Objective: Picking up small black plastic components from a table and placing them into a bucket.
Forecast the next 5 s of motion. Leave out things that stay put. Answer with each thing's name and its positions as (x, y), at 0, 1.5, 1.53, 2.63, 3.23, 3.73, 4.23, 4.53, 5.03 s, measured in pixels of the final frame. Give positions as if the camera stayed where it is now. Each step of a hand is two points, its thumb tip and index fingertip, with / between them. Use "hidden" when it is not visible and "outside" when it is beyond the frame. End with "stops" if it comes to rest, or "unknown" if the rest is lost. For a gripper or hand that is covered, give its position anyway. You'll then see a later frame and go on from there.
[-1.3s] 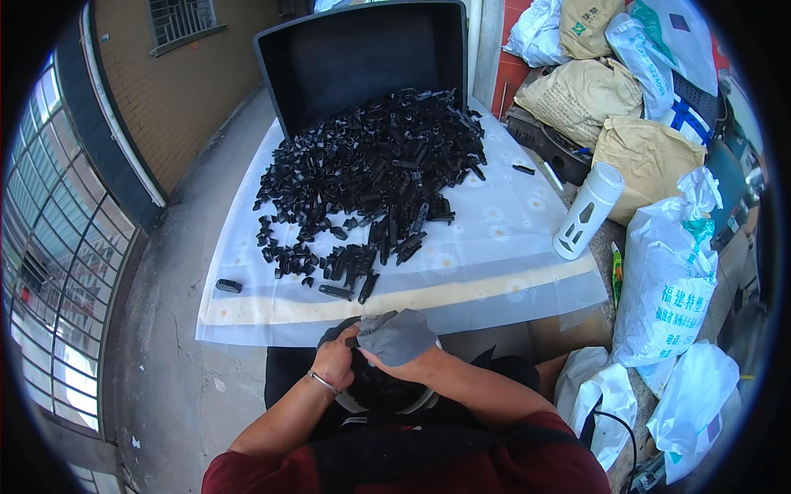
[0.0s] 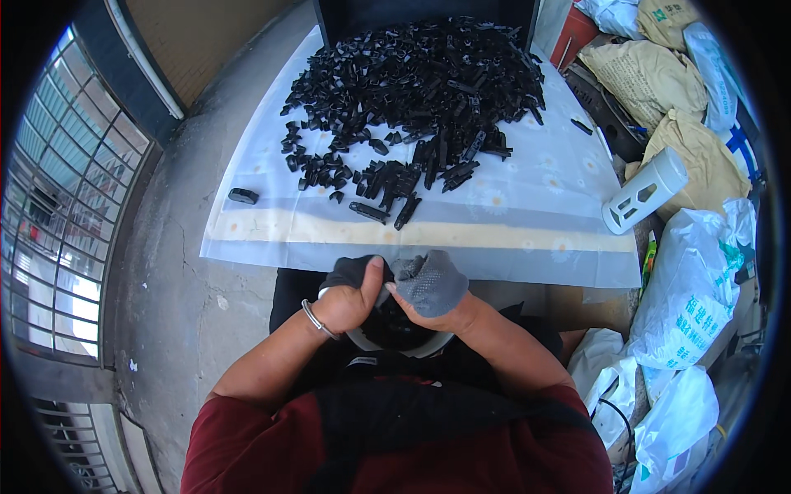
long black plastic clip: (407, 211) (377, 275) (378, 275) (388, 265) hidden hidden hidden hidden hidden
long black plastic clip: (368, 211) (368, 211) (368, 211) (368, 211) (368, 211) (394, 223) (375, 263) (376, 254) (381, 261)
left hand: (376, 257)/(375, 279) (366, 247)/(384, 254) (368, 250)/(385, 258) (367, 247)/(366, 269) (335, 229)/(331, 231) (332, 217)/(339, 205) (378, 269)/(390, 237) (364, 248)/(377, 255) (370, 243)/(368, 264)
right hand: (396, 284)/(394, 280) (388, 281)/(383, 266) (389, 282)/(384, 265) (403, 282)/(408, 266) (393, 262)/(392, 250) (418, 229)/(410, 224) (383, 278)/(381, 254) (378, 275)/(382, 251) (385, 276)/(385, 263)

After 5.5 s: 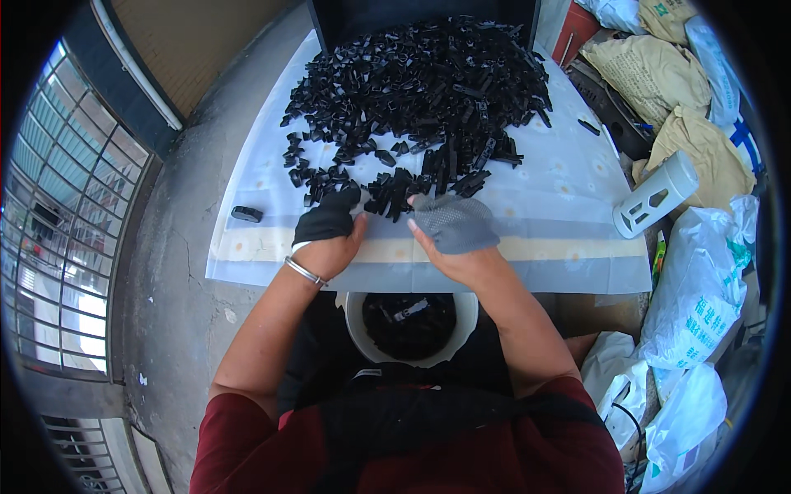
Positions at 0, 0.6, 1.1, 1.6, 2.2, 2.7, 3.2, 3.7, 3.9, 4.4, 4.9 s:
long black plastic clip: hidden (375, 230) (391, 276) (403, 274) (399, 280) hidden hidden hidden hidden hidden hidden
long black plastic clip: hidden (430, 214) (438, 217) (438, 217) (438, 217) (438, 217) (430, 228) (422, 239) (396, 269) (403, 267) (397, 279)
left hand: (362, 213)/(355, 200) (365, 228)/(361, 210) (382, 267)/(394, 267) (380, 259)/(389, 277) (390, 268)/(388, 290) (395, 271)/(389, 290) (354, 206)/(360, 190) (370, 240)/(368, 242) (387, 266)/(393, 263) (375, 244)/(385, 269) (387, 264)/(389, 283)
right hand: (409, 227)/(414, 212) (442, 231)/(440, 213) (394, 289)/(398, 264) (419, 289)/(418, 271) (406, 296)/(404, 282) (398, 309)/(402, 293) (439, 237)/(433, 223) (430, 252)/(433, 237) (400, 284)/(404, 263) (416, 283)/(420, 269) (397, 292)/(401, 280)

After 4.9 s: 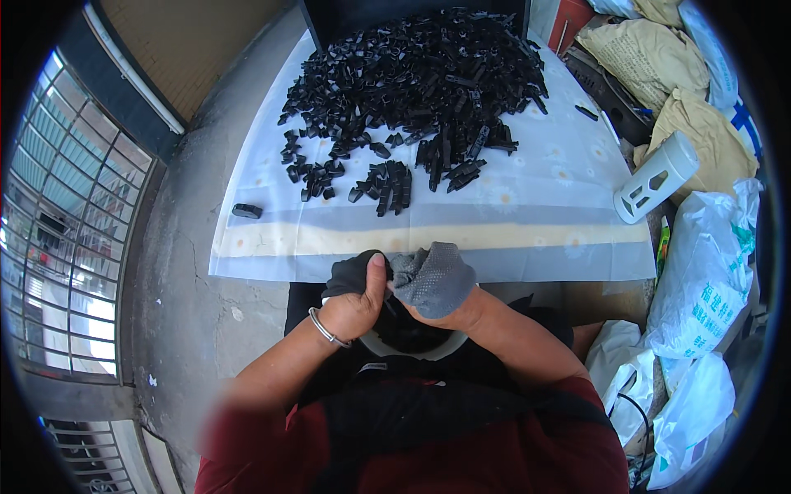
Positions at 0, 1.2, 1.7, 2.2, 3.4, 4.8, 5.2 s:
long black plastic clip: (435, 174) (389, 256) (382, 272) (388, 266) hidden hidden hidden
long black plastic clip: hidden hidden hidden hidden (423, 205) (388, 257) (383, 270)
left hand: (380, 256)/(384, 276) (360, 255)/(364, 230) (378, 258)/(382, 262) (371, 246)/(379, 270) (348, 215)/(344, 206) (370, 254)/(375, 268) (366, 248)/(369, 272)
right hand: (393, 284)/(396, 272) (397, 269)/(388, 249) (384, 283)/(392, 263) (409, 280)/(407, 268) (435, 217)/(427, 201) (398, 274)/(400, 260) (399, 285)/(395, 266)

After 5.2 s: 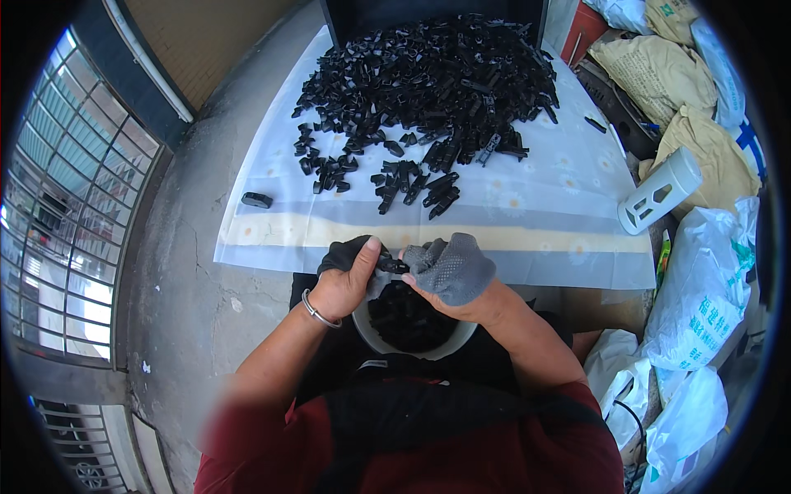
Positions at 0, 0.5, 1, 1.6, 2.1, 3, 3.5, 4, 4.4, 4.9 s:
long black plastic clip: (387, 200) (387, 200) (387, 229) (387, 266) (391, 267) hidden hidden hidden hidden hidden
long black plastic clip: (444, 203) (444, 203) (444, 203) (444, 203) (444, 203) (435, 210) (430, 214) (415, 246) (405, 253) hidden
left hand: (377, 241)/(378, 266) (381, 249)/(378, 269) (329, 197)/(331, 181) (383, 268)/(386, 246) (385, 258)/(396, 260) (378, 203)/(373, 188) (383, 218)/(381, 208) (400, 243)/(398, 257) (380, 235)/(390, 256) (394, 261)/(385, 267)
right hand: (407, 279)/(404, 261) (399, 282)/(393, 273) (387, 228)/(387, 215) (397, 279)/(389, 257) (394, 280)/(400, 259) (450, 226)/(442, 215) (441, 234)/(438, 224) (412, 259)/(417, 252) (418, 270)/(424, 258) (406, 283)/(403, 269)

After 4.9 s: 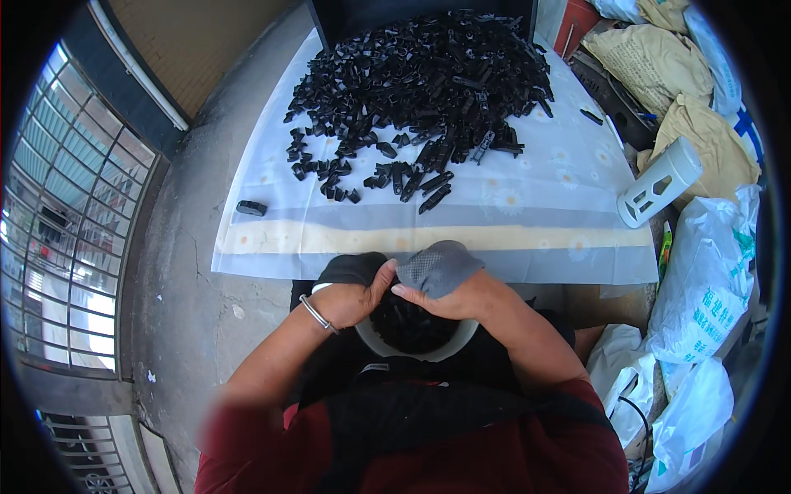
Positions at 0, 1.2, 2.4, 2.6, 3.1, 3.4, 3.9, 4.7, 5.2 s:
long black plastic clip: (435, 198) (387, 267) (396, 264) (393, 267) hidden hidden hidden hidden hidden
long black plastic clip: (436, 182) (436, 182) (436, 182) (436, 182) (444, 192) (448, 197) (406, 272) (403, 254) (405, 258)
left hand: (391, 266)/(382, 272) (382, 266)/(381, 229) (381, 248)/(383, 270) (384, 253)/(381, 269) (371, 199)/(372, 187) (363, 211)/(359, 205) (402, 281)/(401, 281) (391, 236)/(407, 251) (383, 234)/(387, 260)
right hand: (404, 287)/(401, 273) (394, 275)/(398, 266) (414, 280)/(415, 272) (399, 284)/(401, 276) (427, 210)/(430, 194) (452, 209)/(456, 196) (406, 287)/(403, 266) (404, 270)/(413, 251) (415, 276)/(422, 268)

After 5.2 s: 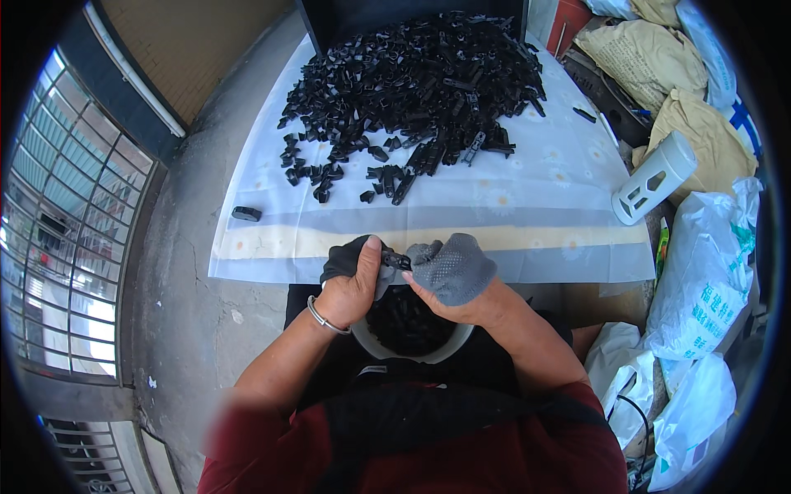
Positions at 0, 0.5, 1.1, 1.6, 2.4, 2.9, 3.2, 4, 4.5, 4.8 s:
long black plastic clip: (403, 189) (403, 189) (413, 201) (395, 256) hidden hidden hidden hidden hidden hidden
left hand: (374, 237)/(380, 262) (379, 241)/(367, 256) (364, 205)/(362, 194) (391, 244)/(398, 255) (389, 252)/(384, 273) (320, 129)/(312, 122) (356, 154)/(351, 144) (332, 134)/(342, 129) (352, 138)/(356, 143) (351, 141)/(357, 149)
right hand: (406, 278)/(413, 269) (404, 270)/(403, 256) (419, 217)/(418, 209) (401, 266)/(400, 254) (403, 282)/(399, 276) (464, 156)/(458, 141) (445, 145)/(448, 132) (449, 216)/(444, 202) (466, 217)/(464, 202) (485, 215)/(486, 208)

